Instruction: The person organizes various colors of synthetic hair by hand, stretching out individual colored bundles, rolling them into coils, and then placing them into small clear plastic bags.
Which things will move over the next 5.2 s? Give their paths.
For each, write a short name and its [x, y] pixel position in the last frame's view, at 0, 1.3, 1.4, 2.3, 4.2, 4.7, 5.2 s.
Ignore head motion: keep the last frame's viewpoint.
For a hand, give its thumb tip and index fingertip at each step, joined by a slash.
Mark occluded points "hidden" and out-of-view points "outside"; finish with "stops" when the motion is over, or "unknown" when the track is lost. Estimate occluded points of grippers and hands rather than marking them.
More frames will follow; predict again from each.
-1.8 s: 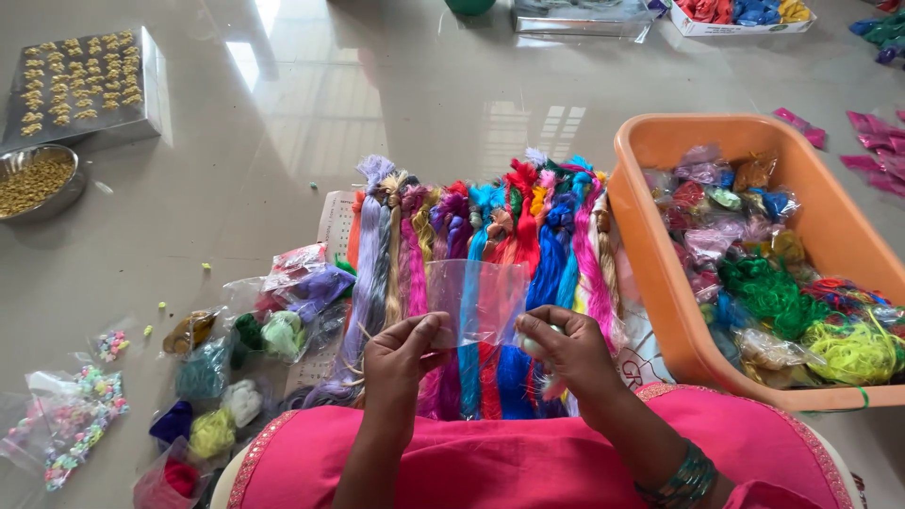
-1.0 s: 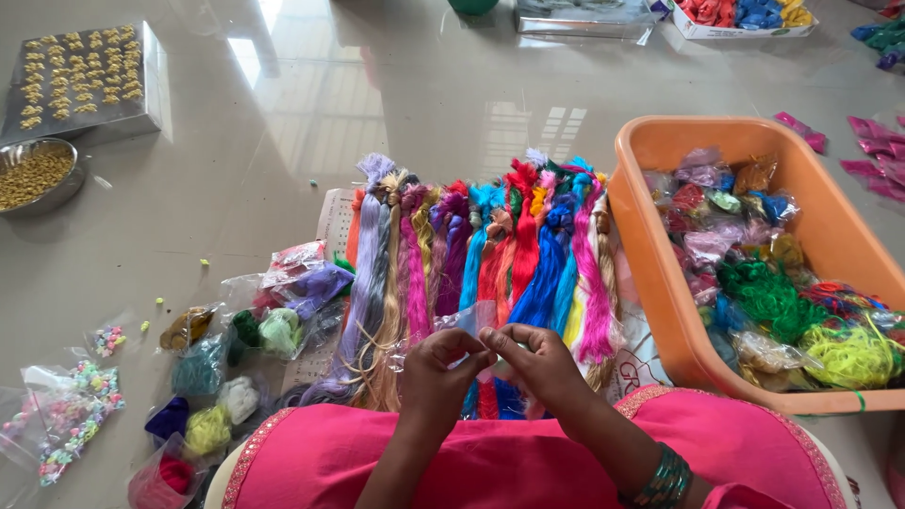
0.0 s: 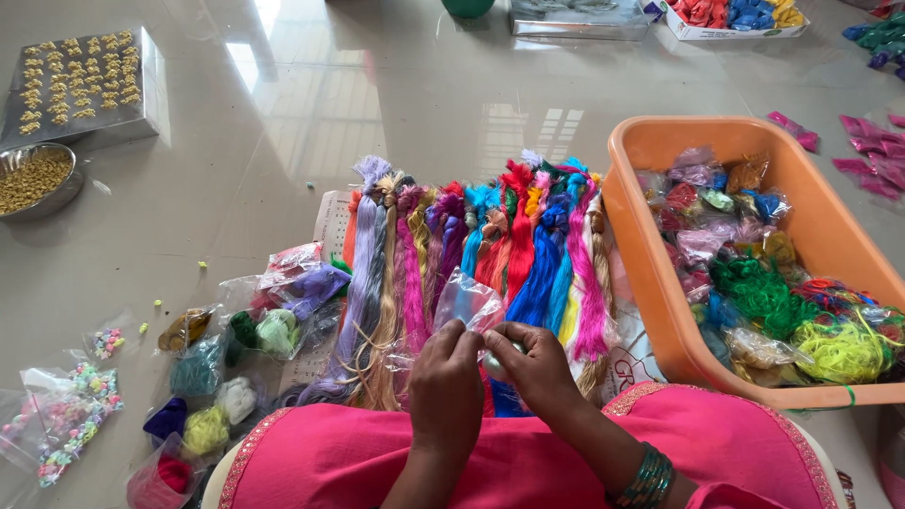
small clear plastic bag: [468, 305] [470, 335] [468, 337] [467, 337] [247, 302] stops
pale green hair coil: [496, 361] [501, 363] [502, 357] [469, 336] [248, 303] stops
left hand: [469, 342]/[469, 330] [473, 361]/[467, 316] [481, 364]/[479, 320] [488, 370]/[496, 327] [81, 444]/[42, 428] unknown
right hand: [488, 336]/[479, 345] [486, 368]/[485, 340] [488, 359]/[488, 333] [504, 390]/[492, 363] [501, 350]/[497, 341] [504, 356]/[500, 345] [552, 294]/[552, 285]

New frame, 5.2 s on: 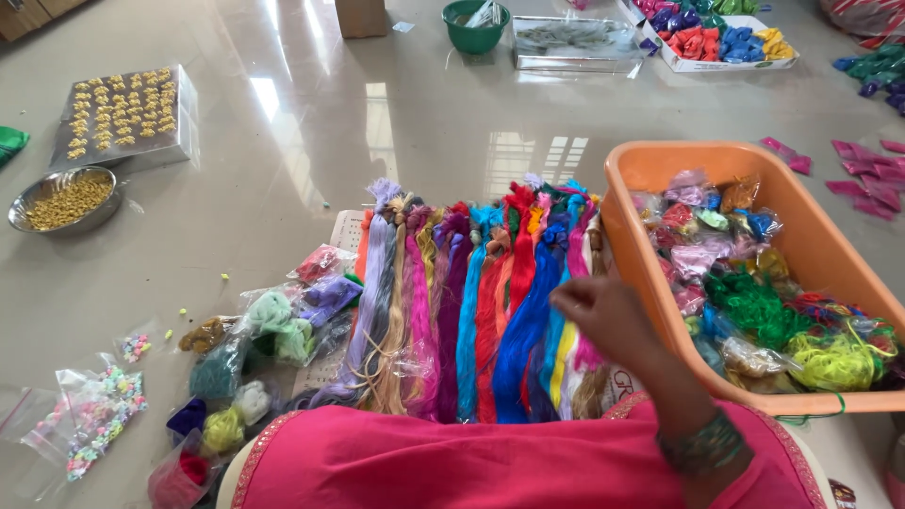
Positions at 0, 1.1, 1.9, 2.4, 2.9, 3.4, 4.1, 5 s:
royal blue hair bundle: [525, 325] [509, 309] [512, 302] [461, 351] [494, 263] [404, 284] [450, 201] [415, 269]
right hand: [553, 303]/[554, 295] [526, 247]/[530, 236] [570, 237]/[573, 238] [491, 347]/[494, 326] [631, 102]/[625, 77] [510, 211]/[496, 186] [549, 67]/[552, 42] [476, 207]/[481, 180]

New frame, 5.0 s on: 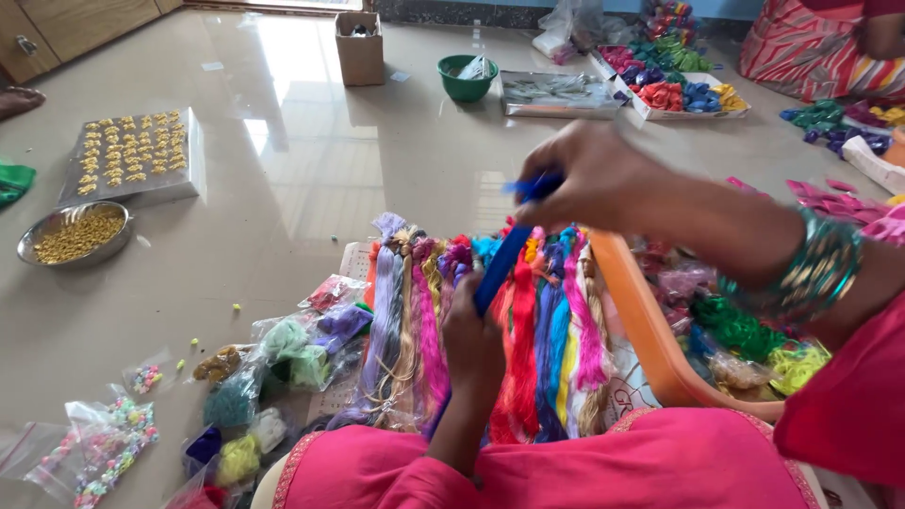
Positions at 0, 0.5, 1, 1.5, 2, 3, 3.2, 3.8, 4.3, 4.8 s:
royal blue hair bundle: [499, 269] [536, 249] [509, 252] [533, 265] [512, 320] [535, 335] [502, 356] [496, 347] [508, 365] [507, 368]
left hand: [481, 307]/[476, 275] [484, 367]/[436, 334] [493, 291]/[498, 277] [448, 366]/[456, 382] [349, 355]/[362, 379] [513, 359]/[537, 395] [509, 352]/[524, 361] [491, 337]/[504, 348] [512, 364]/[514, 376] [507, 379]/[511, 381]
right hand: [524, 223]/[524, 201] [585, 143]/[595, 126] [535, 196]/[535, 183] [646, 136]/[642, 129] [676, 299]/[668, 285] [589, 258]/[587, 249] [547, 321]/[544, 313] [523, 340]/[508, 322] [533, 367]/[537, 354] [536, 358]/[535, 341]

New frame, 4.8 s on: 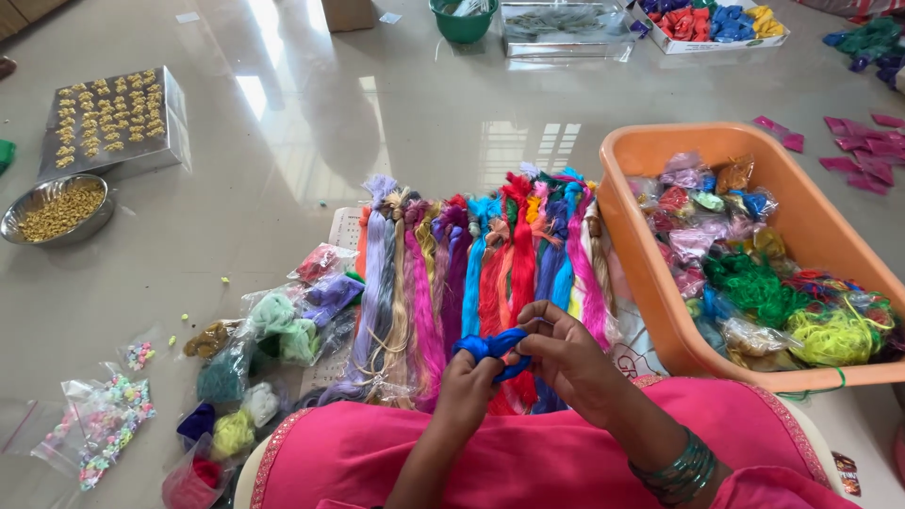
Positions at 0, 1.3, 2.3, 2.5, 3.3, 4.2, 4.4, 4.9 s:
royal blue hair bundle: [493, 349] [491, 353] [468, 375] [481, 403] [505, 432] [506, 352] [494, 344] [524, 356]
left hand: [496, 358]/[501, 361] [497, 369]/[499, 375] [482, 411]/[475, 417] [490, 432]/[481, 441] [501, 450]/[488, 473] [498, 354]/[496, 353] [491, 357]/[492, 351] [496, 364]/[497, 355]
right hand: [521, 341]/[521, 322] [506, 368]/[506, 369] [477, 409]/[469, 382] [484, 438]/[460, 402] [519, 432]/[540, 440] [513, 355]/[510, 345] [534, 337]/[520, 335] [551, 322]/[547, 330]

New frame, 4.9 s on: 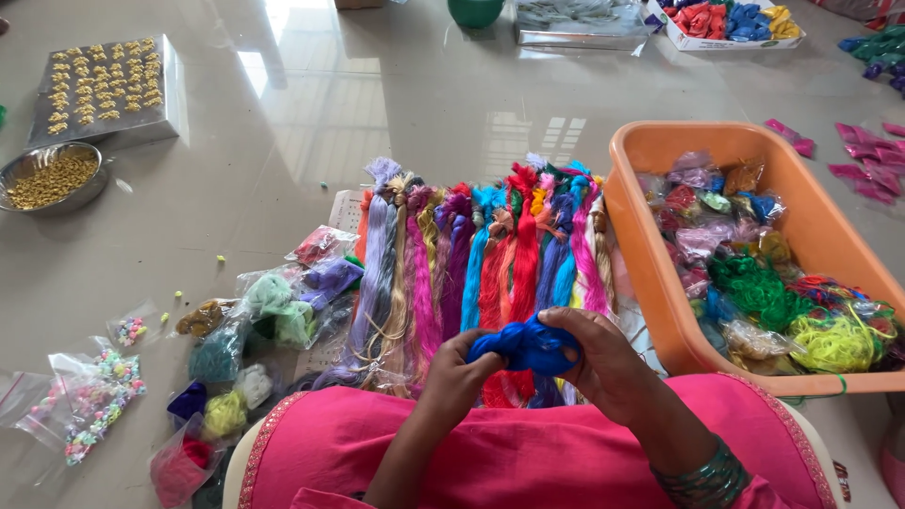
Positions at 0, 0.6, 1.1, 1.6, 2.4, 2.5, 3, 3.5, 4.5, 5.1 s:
royal blue hair bundle: [525, 346] [529, 348] [523, 325] [536, 329] [520, 337] [512, 326] [514, 317] [584, 294] [562, 311] [455, 313]
left hand: [496, 354]/[498, 345] [506, 361]/[502, 361] [487, 358]/[482, 338] [463, 354]/[473, 372] [391, 310]/[405, 335] [384, 310]/[399, 334] [382, 316]/[394, 343] [440, 340]/[447, 360] [466, 402]/[475, 415] [435, 288]/[464, 297]
right hand: [554, 314]/[549, 321] [550, 312]/[536, 323] [557, 311]/[557, 323] [590, 314]/[579, 316] [615, 325]/[600, 327] [616, 323]/[600, 322] [631, 301]/[618, 292] [744, 242]/[737, 218] [700, 209]/[682, 192] [499, 378]/[474, 362]

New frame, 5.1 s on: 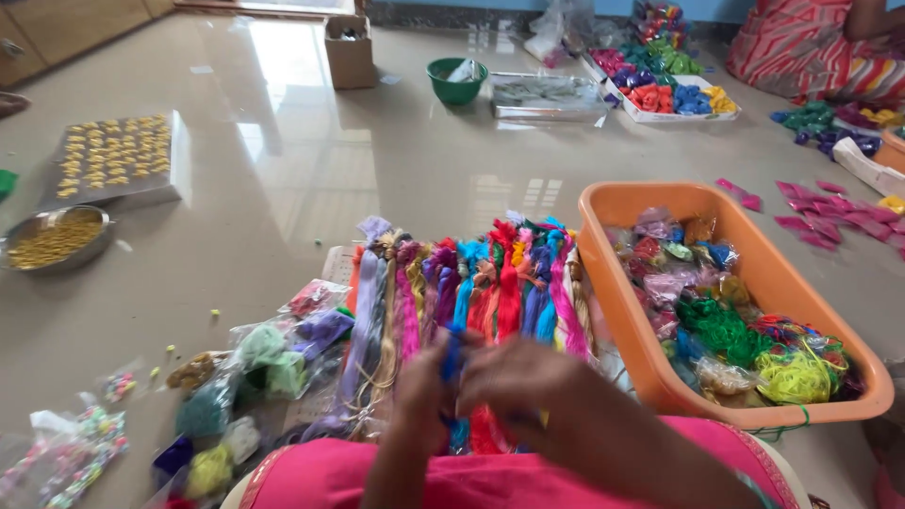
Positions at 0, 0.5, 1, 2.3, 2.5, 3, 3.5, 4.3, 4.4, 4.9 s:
royal blue hair bundle: [455, 361] [495, 349] [482, 349] [490, 352] [486, 350] [485, 337] [491, 350] [473, 361] [480, 370] [495, 372]
left hand: [437, 333]/[465, 343] [469, 336]/[516, 352] [481, 349]/[499, 365] [480, 348]/[483, 363] [471, 342]/[478, 351] [479, 342]/[486, 354] [477, 339]/[465, 334] [440, 335]/[456, 346] [462, 343]/[473, 356] [478, 353]/[491, 363]
right hand: [497, 430]/[473, 413] [522, 334]/[515, 335] [504, 355]/[488, 350] [515, 339]/[509, 338] [510, 348]/[504, 347] [527, 321]/[510, 316] [524, 339]/[516, 325] [510, 380]/[500, 359] [496, 390]/[484, 367] [498, 343]/[481, 333]

